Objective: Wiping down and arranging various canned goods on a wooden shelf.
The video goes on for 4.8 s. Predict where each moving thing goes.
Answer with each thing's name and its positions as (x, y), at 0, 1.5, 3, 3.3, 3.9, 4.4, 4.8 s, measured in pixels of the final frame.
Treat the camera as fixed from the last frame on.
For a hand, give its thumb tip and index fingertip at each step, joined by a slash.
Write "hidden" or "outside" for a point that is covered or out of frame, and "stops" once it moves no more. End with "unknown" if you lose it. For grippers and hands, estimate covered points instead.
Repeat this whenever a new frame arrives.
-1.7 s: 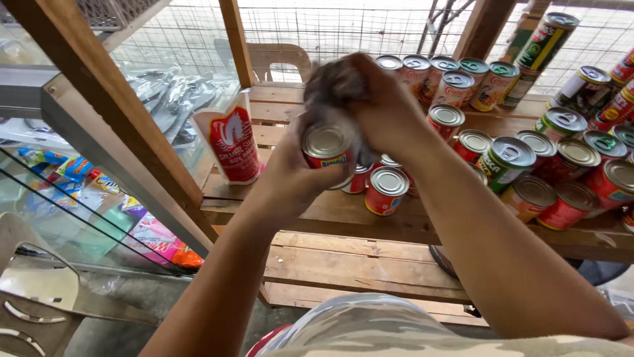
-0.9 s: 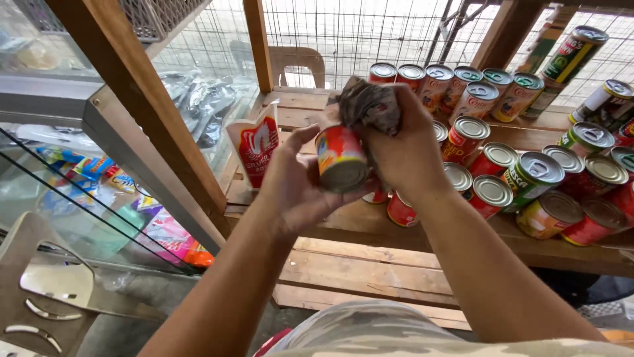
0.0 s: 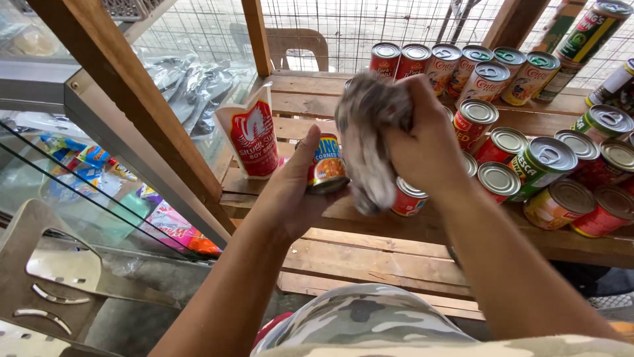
grey wiping cloth: (367, 139) (274, 122) (285, 113) (277, 111) (281, 111) (288, 111) (275, 124)
small red Bingo can: (326, 165) (256, 70) (253, 73) (252, 72) (255, 67) (258, 66) (268, 74)
red and white soy sauce pouch: (251, 134) (221, 131) (219, 127) (220, 125) (218, 126) (218, 123) (220, 128)
left hand: (308, 131)/(341, 143) (236, 142)/(206, 134) (233, 138)/(212, 135) (234, 137)/(211, 134) (233, 137)/(213, 135) (235, 136)/(212, 135) (242, 140)/(209, 135)
right hand: (381, 120)/(387, 97) (254, 86)/(260, 59) (259, 85)/(255, 62) (254, 78)/(261, 62) (261, 76)/(260, 59) (258, 73)/(264, 58) (266, 84)/(276, 80)

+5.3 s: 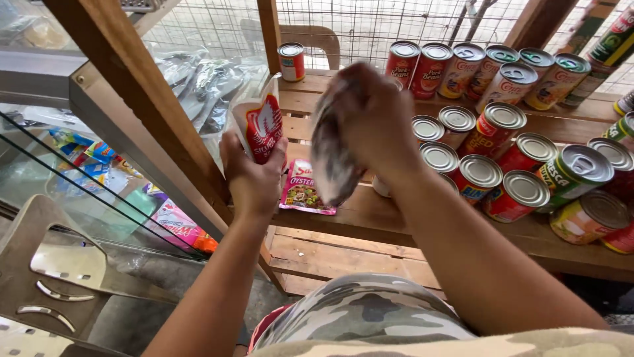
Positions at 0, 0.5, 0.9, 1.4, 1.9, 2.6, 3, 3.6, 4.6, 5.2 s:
grey wiping cloth: (335, 144) (378, 125) (362, 115) (355, 137) (469, 98) (445, 126) (349, 154) (410, 145) (437, 180) (422, 150)
small red Bingo can: hidden hidden hidden hidden (347, 159) (359, 148) (368, 156) (381, 167) (376, 161) (382, 186)
left hand: (283, 140)/(246, 133) (345, 166)/(323, 140) (371, 152)/(356, 109) (370, 177)/(358, 129) (379, 186)/(369, 172) (368, 126)/(385, 148) (360, 126)/(396, 133) (350, 124)/(395, 141) (346, 122)/(360, 133) (359, 151)/(387, 162)
right hand: (342, 89)/(338, 80) (368, 98)/(381, 72) (348, 117)/(346, 83) (365, 113)/(354, 90) (493, 68)/(524, 25) (439, 89)/(425, 79) (343, 164)/(343, 125) (404, 114)/(398, 102) (399, 188)/(388, 131) (386, 158)/(399, 143)

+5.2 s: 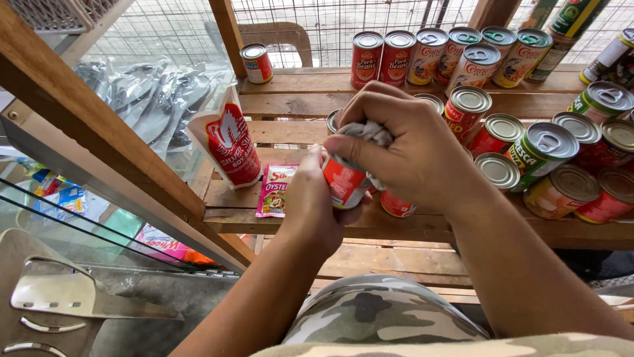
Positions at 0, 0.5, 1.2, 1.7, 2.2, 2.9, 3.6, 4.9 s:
grey wiping cloth: (367, 141) (358, 163) (326, 94) (315, 91) (313, 87) (321, 115) (315, 124) (331, 106)
small red Bingo can: (345, 178) (317, 149) (289, 75) (273, 63) stops
small red Bingo can: (335, 122) (335, 122) (335, 122) (335, 122) (335, 122) (331, 132) hidden (295, 76)
left hand: (317, 147)/(346, 154) (299, 124)/(336, 137) (307, 158)/(310, 165) (307, 162)/(307, 167) (307, 161)/(309, 166) (344, 145)/(331, 127) (301, 92)/(340, 87) (295, 121)/(298, 123)
right hand: (332, 152)/(345, 136) (327, 173)/(315, 135) (287, 79)/(291, 65) (276, 63)/(275, 52) (273, 69)/(277, 39) (332, 124)/(318, 97) (303, 102)/(297, 69) (292, 70)/(300, 66)

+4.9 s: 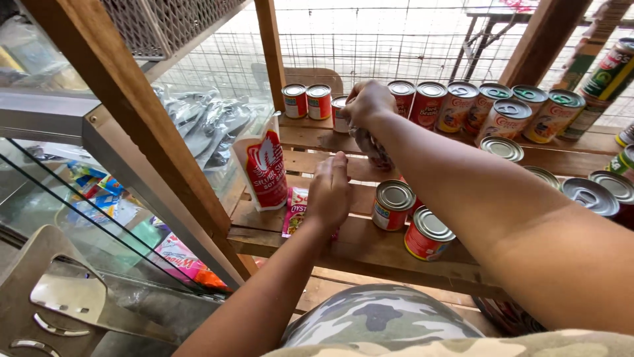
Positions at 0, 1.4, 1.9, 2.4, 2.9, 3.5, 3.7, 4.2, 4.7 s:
grey wiping cloth: (371, 146) (365, 132) (337, 121) (346, 124) (369, 127) (408, 124) (404, 155) (393, 157) (369, 173)
small red Bingo can: (342, 115) (338, 102) stops
left hand: (340, 155)/(339, 157) (338, 155)/(345, 167) (339, 155)/(341, 171) (339, 153)/(341, 172) (343, 153)/(343, 166) (357, 164)/(363, 155) (397, 229)/(387, 185) (415, 221)/(400, 178) (340, 176)/(370, 201)
right hand: (340, 109)/(348, 106) (334, 96)/(343, 90) (315, 85)/(313, 90) (335, 85)/(331, 89) (345, 100)/(338, 90) (386, 82)/(386, 92) (397, 129)/(394, 118) (376, 144)/(390, 131) (353, 163)/(368, 148)

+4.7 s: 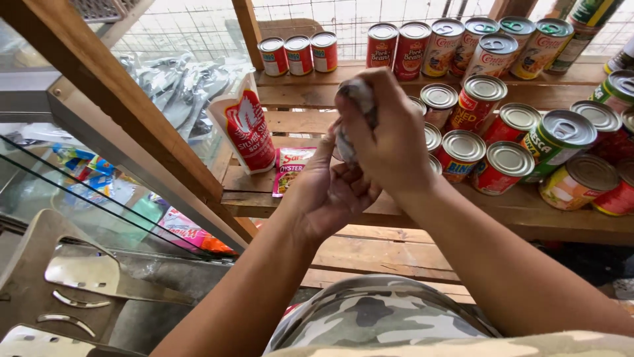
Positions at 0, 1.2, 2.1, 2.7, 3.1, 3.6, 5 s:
grey wiping cloth: (355, 114) (368, 110) (340, 93) (354, 91) hidden hidden (393, 98)
small red Bingo can: hidden (334, 107) (339, 72) (338, 72) (341, 65) (344, 60) (347, 41)
left hand: (329, 127)/(361, 150) (309, 122)/(315, 126) (329, 147)/(320, 138) (326, 148)/(318, 139) (324, 146)/(315, 137) (320, 147)/(313, 137) (367, 167)/(350, 147)
right hand: (337, 104)/(352, 87) (341, 92)/(345, 86) (318, 79)/(333, 64) (335, 71)/(343, 61) (336, 62)/(347, 53) (350, 50)/(349, 46) (365, 93)/(372, 82)

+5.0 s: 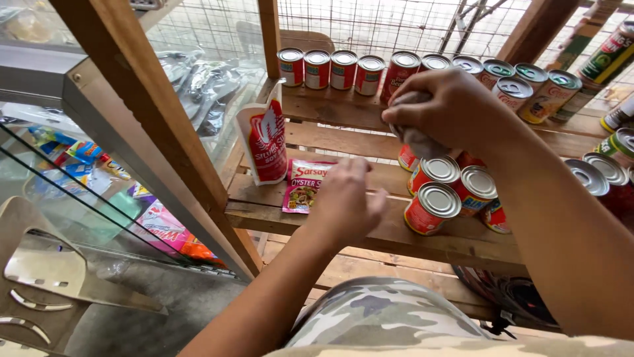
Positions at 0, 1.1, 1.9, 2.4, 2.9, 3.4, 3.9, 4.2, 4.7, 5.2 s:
grey wiping cloth: (416, 127) (418, 115) (420, 122) (391, 129) (378, 160) (400, 160) (409, 147) (423, 181) (419, 184) (415, 193)
small red Bingo can: (431, 208) (368, 160) (384, 191) (400, 189) (370, 183) (368, 161) (375, 191) (375, 183) (376, 165) (376, 162)
left hand: (382, 192)/(365, 170) (369, 144)/(372, 152) (381, 164)/(390, 181) (410, 215)/(407, 175) (404, 203)/(397, 172) (361, 126)/(385, 149) (357, 162)/(377, 176) (402, 186)/(382, 161) (363, 152)/(373, 138) (349, 136)/(371, 136)
right hand: (389, 119)/(394, 109) (411, 89)/(402, 87) (410, 92)/(406, 97) (369, 129)/(380, 128) (368, 148)/(372, 139) (404, 142)/(424, 110) (399, 124)/(403, 116) (405, 181)/(389, 146) (390, 181)/(394, 144) (384, 181)/(393, 134)

